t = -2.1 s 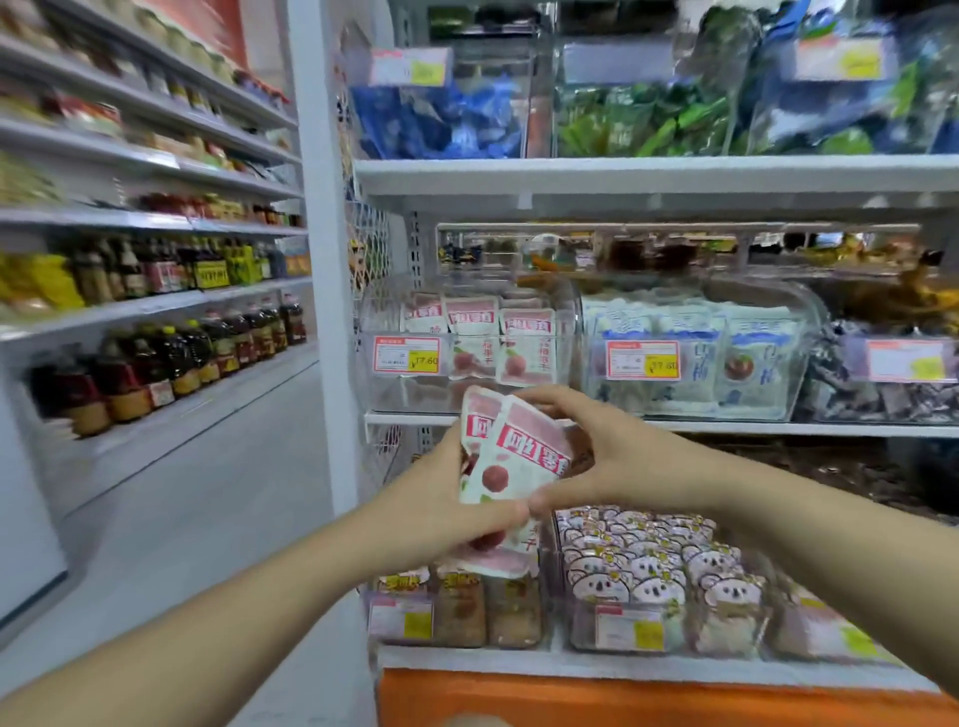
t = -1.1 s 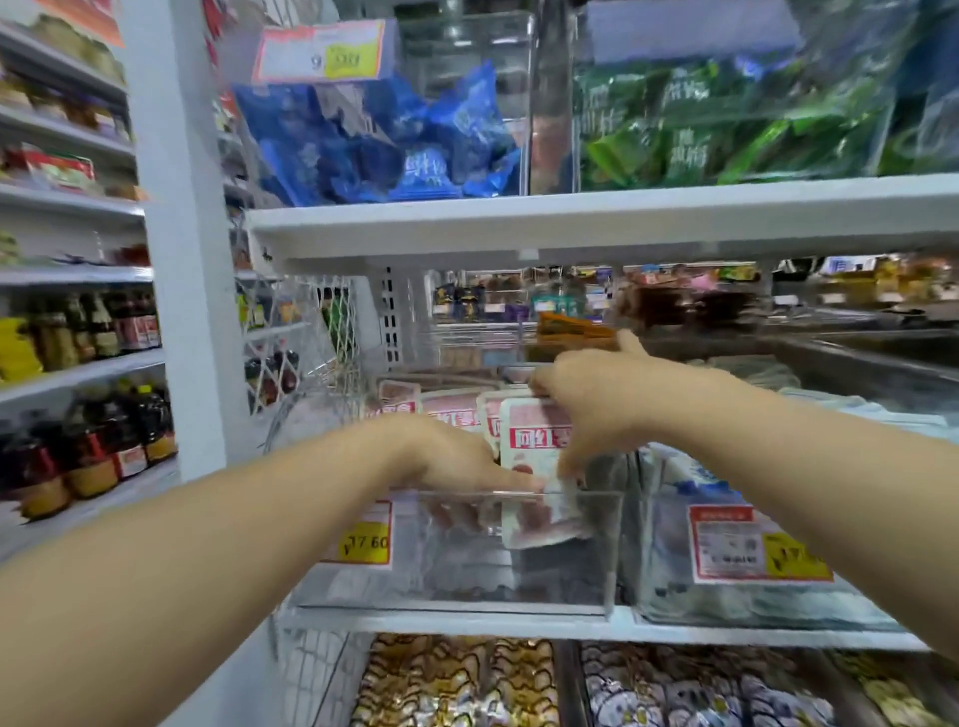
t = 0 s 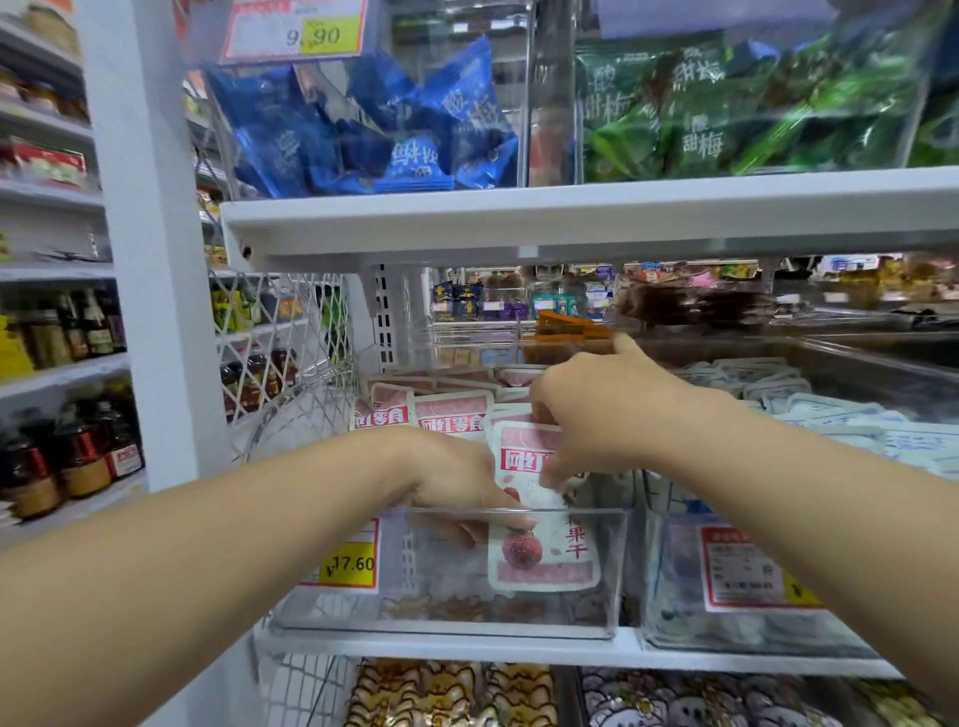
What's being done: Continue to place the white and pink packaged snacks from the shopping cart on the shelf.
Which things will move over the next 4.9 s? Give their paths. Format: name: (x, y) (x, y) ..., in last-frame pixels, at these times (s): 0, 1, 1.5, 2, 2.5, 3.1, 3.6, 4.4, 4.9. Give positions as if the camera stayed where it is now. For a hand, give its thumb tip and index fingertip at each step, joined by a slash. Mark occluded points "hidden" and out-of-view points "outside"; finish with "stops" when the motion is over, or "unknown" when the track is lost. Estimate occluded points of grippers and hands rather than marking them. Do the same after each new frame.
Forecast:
white and pink snack packets: (542, 507) (578, 572) stops
left hand: (538, 514)/(496, 522) (561, 456)/(587, 418) unknown
right hand: (534, 475)/(547, 422) (636, 547)/(609, 501) unknown

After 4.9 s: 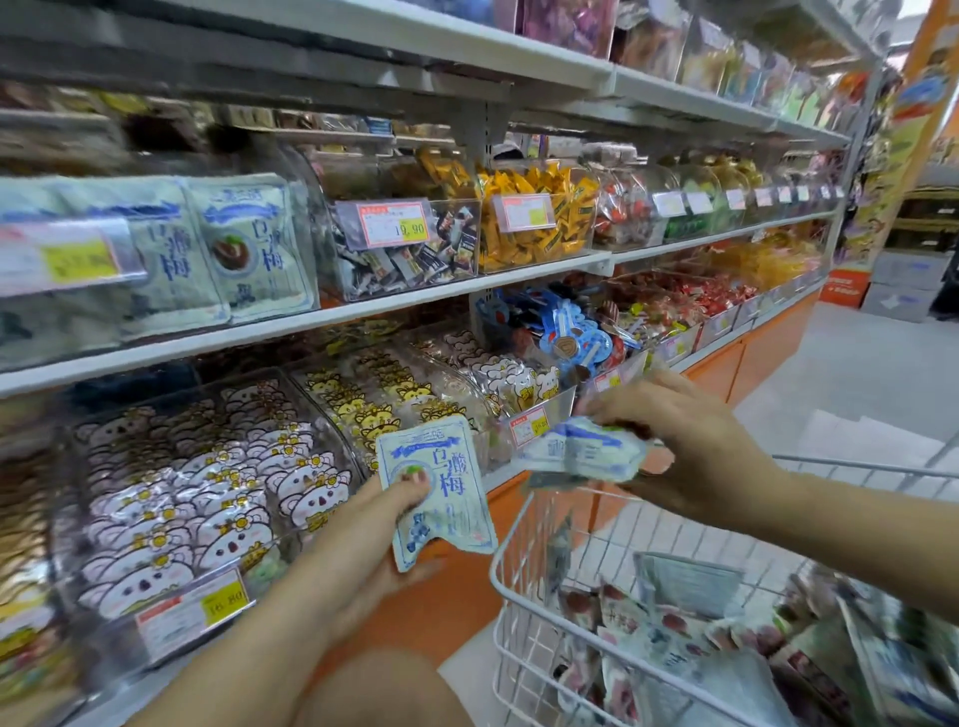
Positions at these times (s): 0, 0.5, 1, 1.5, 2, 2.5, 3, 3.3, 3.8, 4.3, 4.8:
white and blue plum packet: (437, 492) (208, 523) outside outside outside outside outside outside stops
white and blue plum packets: (584, 453) (226, 505) outside outside outside outside outside outside stops
white and blue plum packet: hidden hidden hidden outside outside (161, 63) (177, 129) (163, 109) (188, 146) (221, 194) (222, 222)
left hand: (430, 483)/(439, 483) (231, 535)/(275, 487) (10, 467)/(6, 400) outside outside (9, 94)/outside (4, 117)/outside (9, 127)/outside (7, 129)/outside (14, 127)/outside (16, 127)/outside
right hand: (591, 457)/(591, 415) (268, 457)/(242, 445) (131, 479)/outside (12, 444)/outside (60, 293)/(94, 219) (231, 112)/(234, 97) (227, 172)/(182, 30) (224, 137)/(198, 76) (246, 198)/(202, 68) (237, 206)/(252, 187) (252, 237)/(264, 200)

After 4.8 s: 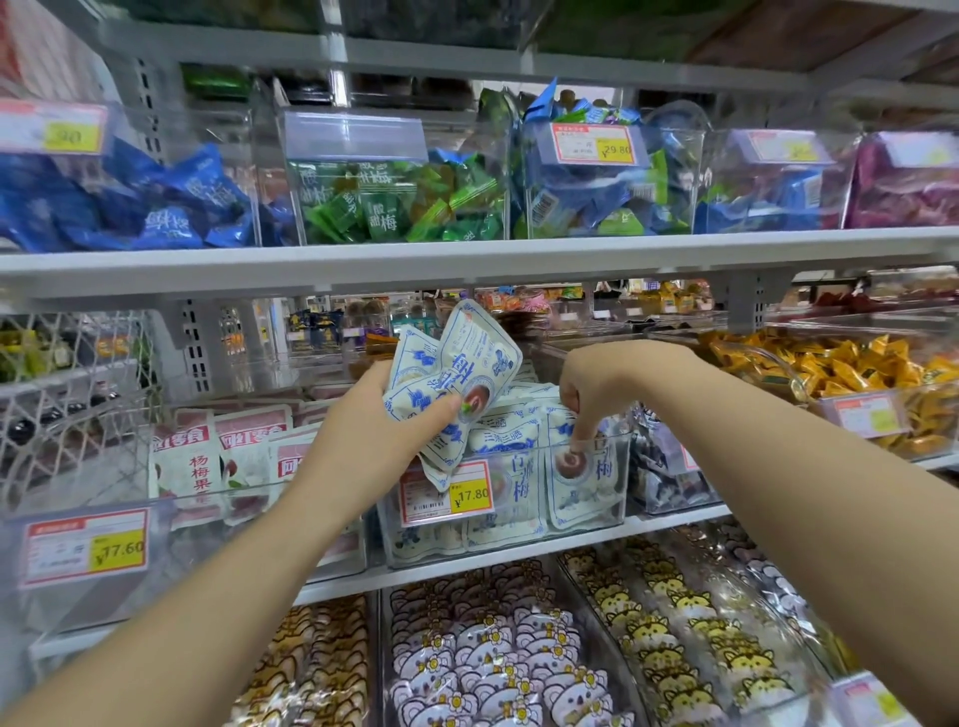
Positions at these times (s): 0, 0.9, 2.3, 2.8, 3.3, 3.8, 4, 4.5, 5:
white and blue plum packet: (414, 363) (433, 330) (456, 395) (446, 399) (442, 404) (443, 411) (439, 412) (439, 412) (421, 434)
white and blue plum packets: (468, 378) (480, 371) (516, 378) (505, 437) (505, 446) (500, 446) (504, 458) stops
left hand: (458, 399)/(437, 372) (446, 348)/(438, 345) (442, 435)/(429, 387) (430, 447)/(424, 399) (412, 451)/(416, 389) (403, 439)/(418, 406) (401, 434)/(418, 411) (403, 459)/(418, 429) (401, 435)/(410, 422)
right hand: (573, 450)/(591, 421) (488, 406)/(499, 354) (501, 396)/(529, 294) (452, 384)/(451, 354) (438, 416)/(463, 394) (446, 424)/(468, 403) (444, 420)/(444, 357) (440, 435)/(435, 363) (432, 449)/(415, 407)

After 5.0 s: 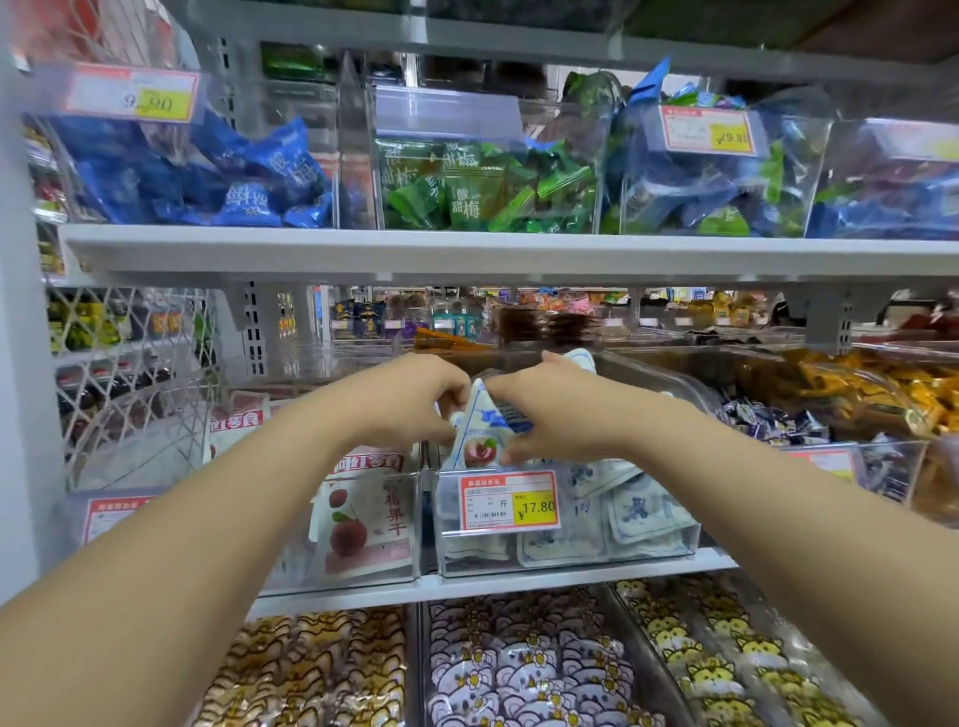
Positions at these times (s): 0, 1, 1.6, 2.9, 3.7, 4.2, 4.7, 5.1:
white and blue plum packet: (482, 438) (494, 452) (499, 463) (485, 506) hidden hidden hidden hidden
white and blue plum packets: (584, 480) (583, 440) (580, 482) (578, 491) stops
white and blue plum packet: (647, 507) (647, 507) (647, 507) (652, 488) stops
left hand: (462, 438)/(472, 424) (493, 445)/(487, 419) (513, 455)/(495, 455) (571, 457)/(551, 450) outside outside outside outside
right hand: (496, 456)/(478, 409) (578, 436)/(597, 407) (560, 441)/(569, 443) (645, 475)/(634, 445) outside outside outside outside

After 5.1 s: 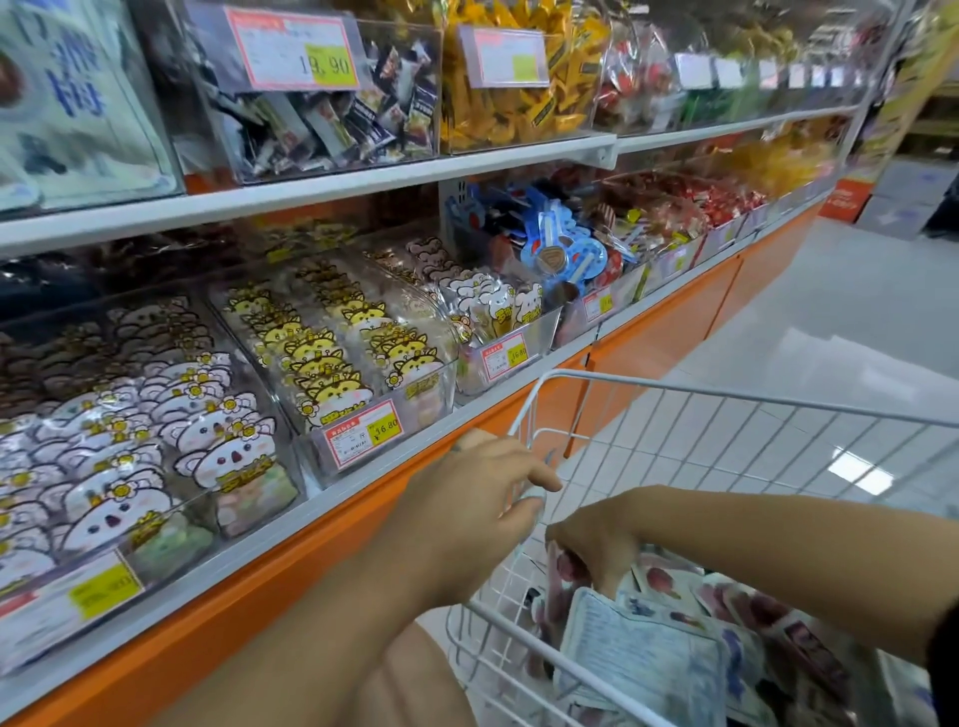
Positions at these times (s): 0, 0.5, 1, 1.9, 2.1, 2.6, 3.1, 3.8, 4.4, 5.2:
white and pink snack packet: (566, 577) (556, 504) (622, 486) (454, 412) (380, 407) outside hidden hidden outside outside
white and pink snack packet: hidden (614, 535) (668, 373) (695, 401) (553, 372) outside hidden outside outside outside
left hand: (543, 491)/(561, 485) (540, 491)/(561, 491) (636, 492)/(611, 417) (444, 416)/(404, 374) (391, 431)/(337, 372) outside unknown
right hand: (593, 621)/(562, 555) (566, 548)/(572, 510) (622, 390)/(648, 392) (662, 306)/(627, 337) (529, 255)/(490, 283) outside unknown

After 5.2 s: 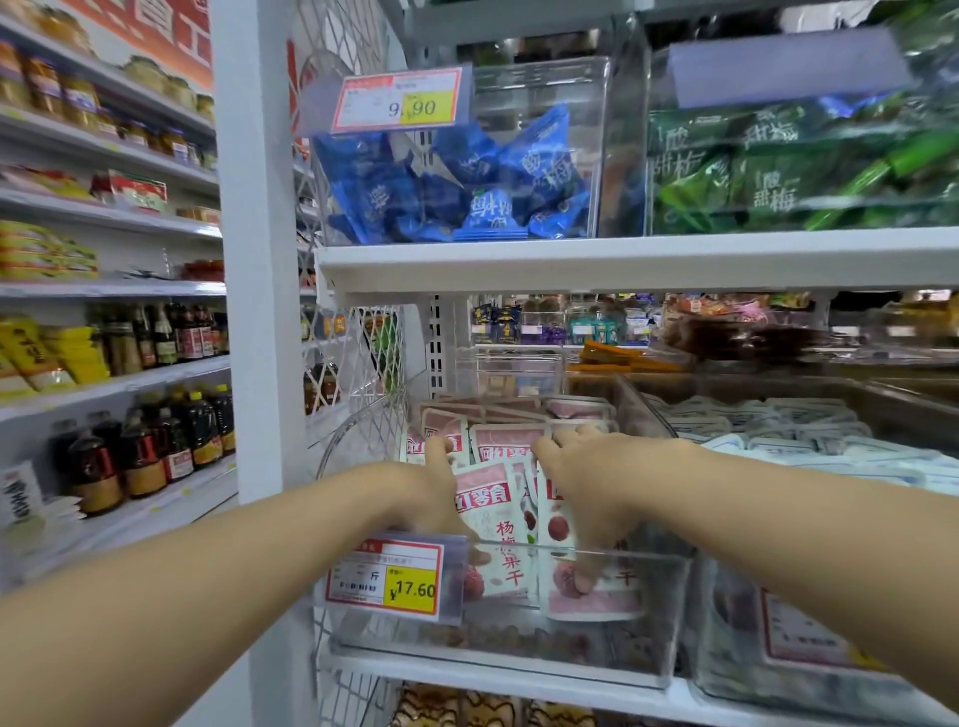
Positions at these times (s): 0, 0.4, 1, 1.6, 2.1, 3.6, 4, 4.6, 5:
white and pink snack packet: (491, 532) (501, 513) (496, 517) (498, 520) (499, 517) hidden hidden hidden hidden
white and pink snack packet: (587, 547) (585, 528) (585, 535) (585, 536) (586, 535) hidden hidden hidden hidden
left hand: (487, 566)/(438, 444) (478, 541)/(475, 419) (469, 521)/(467, 439) (485, 520)/(476, 432) (486, 506)/(474, 413) unknown
right hand: (581, 589)/(538, 450) (579, 519)/(557, 423) (591, 518)/(542, 405) (556, 527)/(545, 424) (549, 511)/(542, 420) unknown

